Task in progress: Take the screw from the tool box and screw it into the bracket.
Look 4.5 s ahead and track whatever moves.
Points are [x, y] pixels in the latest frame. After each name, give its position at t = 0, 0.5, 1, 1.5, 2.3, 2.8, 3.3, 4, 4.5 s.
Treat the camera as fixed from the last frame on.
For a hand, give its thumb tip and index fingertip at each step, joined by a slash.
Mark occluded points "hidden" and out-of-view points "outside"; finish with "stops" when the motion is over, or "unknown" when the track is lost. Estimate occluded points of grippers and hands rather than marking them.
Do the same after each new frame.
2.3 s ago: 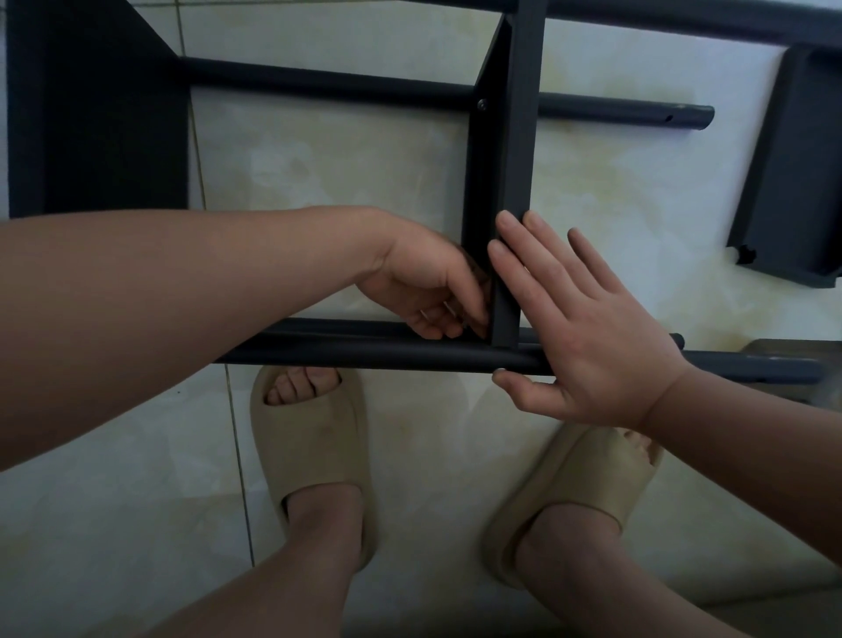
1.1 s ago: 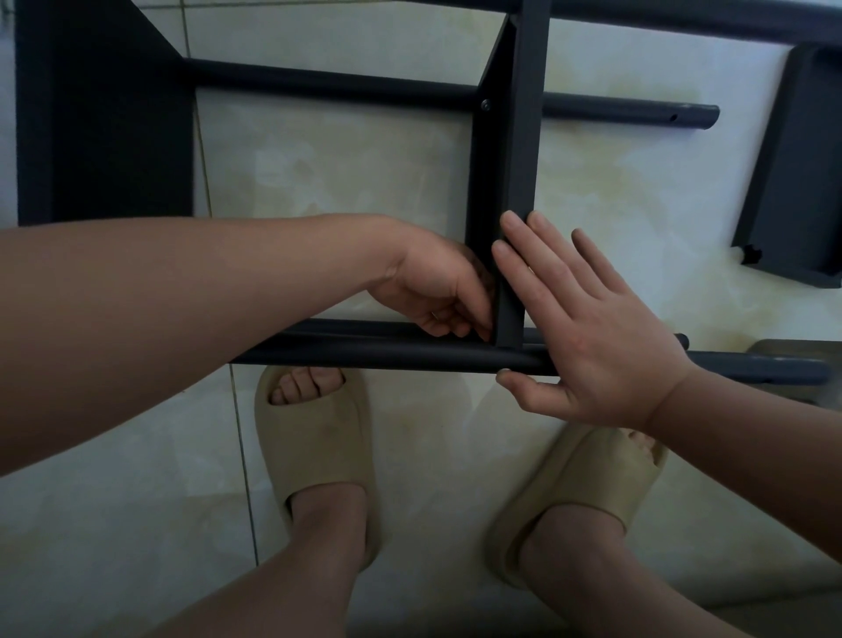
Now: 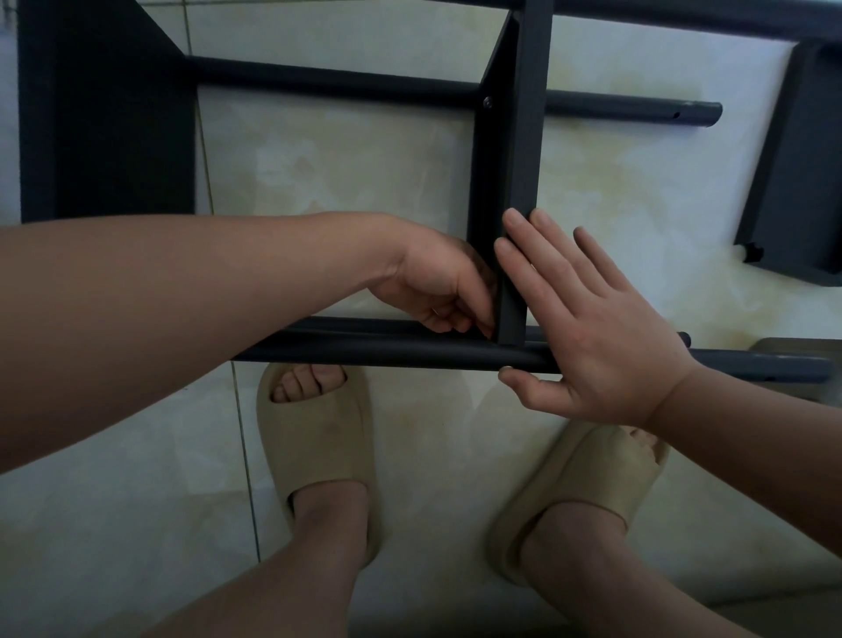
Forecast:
black shelf rack with four poles: [509, 191] [509, 191] [509, 191] [509, 191] [509, 191] [509, 191] [509, 191] [528, 185] [566, 110]
left hand: [487, 331]/[498, 330] [488, 329]/[495, 334] [485, 330]/[497, 331] [490, 331]/[497, 332] [484, 324]/[492, 330] [487, 331]/[496, 332] [473, 296]/[467, 300] [593, 382]/[591, 331] [668, 266]/[692, 265]
right hand: [498, 357]/[507, 237] [497, 356]/[507, 235] [499, 356]/[508, 235] [498, 357]/[507, 237] [498, 356]/[508, 235] [498, 358]/[508, 238] [498, 364]/[501, 237] [724, 386]/[672, 343] outside/[817, 256]

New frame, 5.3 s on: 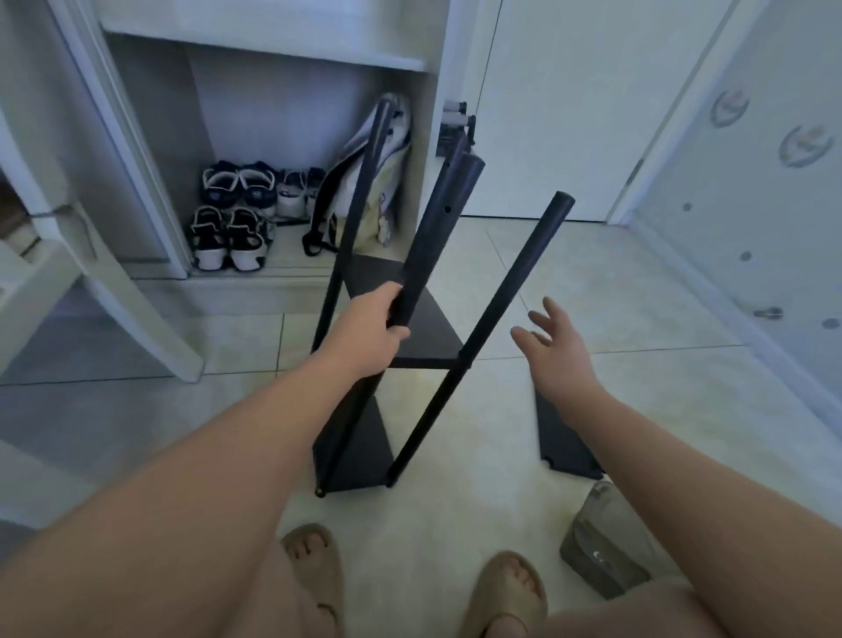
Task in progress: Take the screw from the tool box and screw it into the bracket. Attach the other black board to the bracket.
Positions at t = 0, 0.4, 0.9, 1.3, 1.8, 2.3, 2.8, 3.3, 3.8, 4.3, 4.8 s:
black shelf rack with four poles: [408, 322] [419, 311] [408, 307] [388, 313] [393, 312] [385, 327] [369, 320] stops
left hand: [408, 326]/[413, 298] [389, 329]/[395, 305] [362, 318]/[346, 302] [422, 362]/[414, 334] [419, 345]/[407, 339] [313, 330]/[307, 312] [271, 302]/[268, 294] [285, 317]/[265, 307] [471, 398]/[445, 373] [554, 456]/[540, 418] [559, 454]/[538, 432]
right hand: [518, 326]/[546, 296] [496, 304]/[498, 287] [475, 305]/[472, 295] [438, 335]/[426, 314] [483, 329]/[472, 322] [473, 315]/[491, 292] [475, 303]/[478, 292] [460, 315]/[463, 296] [532, 390]/[543, 344] [599, 449]/[612, 418] [572, 446]/[589, 426]

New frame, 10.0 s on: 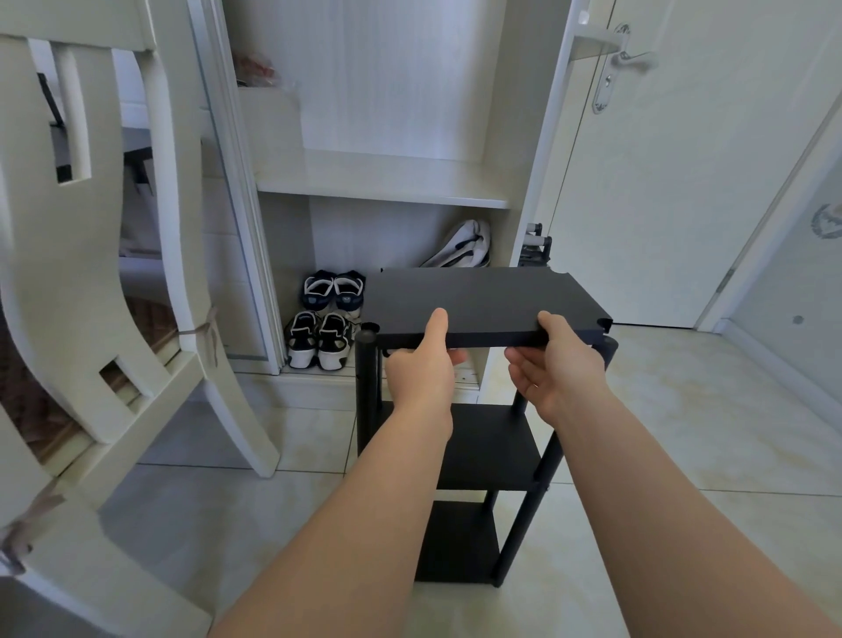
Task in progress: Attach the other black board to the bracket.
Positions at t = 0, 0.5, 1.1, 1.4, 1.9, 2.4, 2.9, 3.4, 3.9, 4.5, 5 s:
black shelf rack with four poles: [467, 447] [467, 447] [467, 447] [467, 447] [467, 447] [467, 447] [467, 447] [467, 447] [467, 447] [453, 442] [535, 487]
black board with notched corners: [479, 304] [475, 303] [471, 317] [471, 321] [468, 333] [463, 343] [465, 351] [463, 359] [463, 359] [439, 336] [706, 438]
left hand: [434, 310]/[432, 341] [435, 306]/[437, 331] [430, 327]/[418, 352] [428, 333]/[417, 357] [428, 344]/[418, 366] [422, 353]/[415, 379] [419, 359]/[409, 383] [439, 386]/[434, 432] [353, 453]/[335, 416] [415, 409]/[415, 393] [620, 455]/[606, 439]
right hand: [538, 315]/[531, 332] [536, 315]/[528, 333] [532, 336]/[522, 353] [532, 339]/[524, 356] [531, 348]/[526, 364] [527, 359]/[523, 375] [520, 368]/[515, 382] [517, 399]/[510, 440] [357, 368]/[345, 320] [454, 316]/[431, 293] [741, 426]/[735, 405]

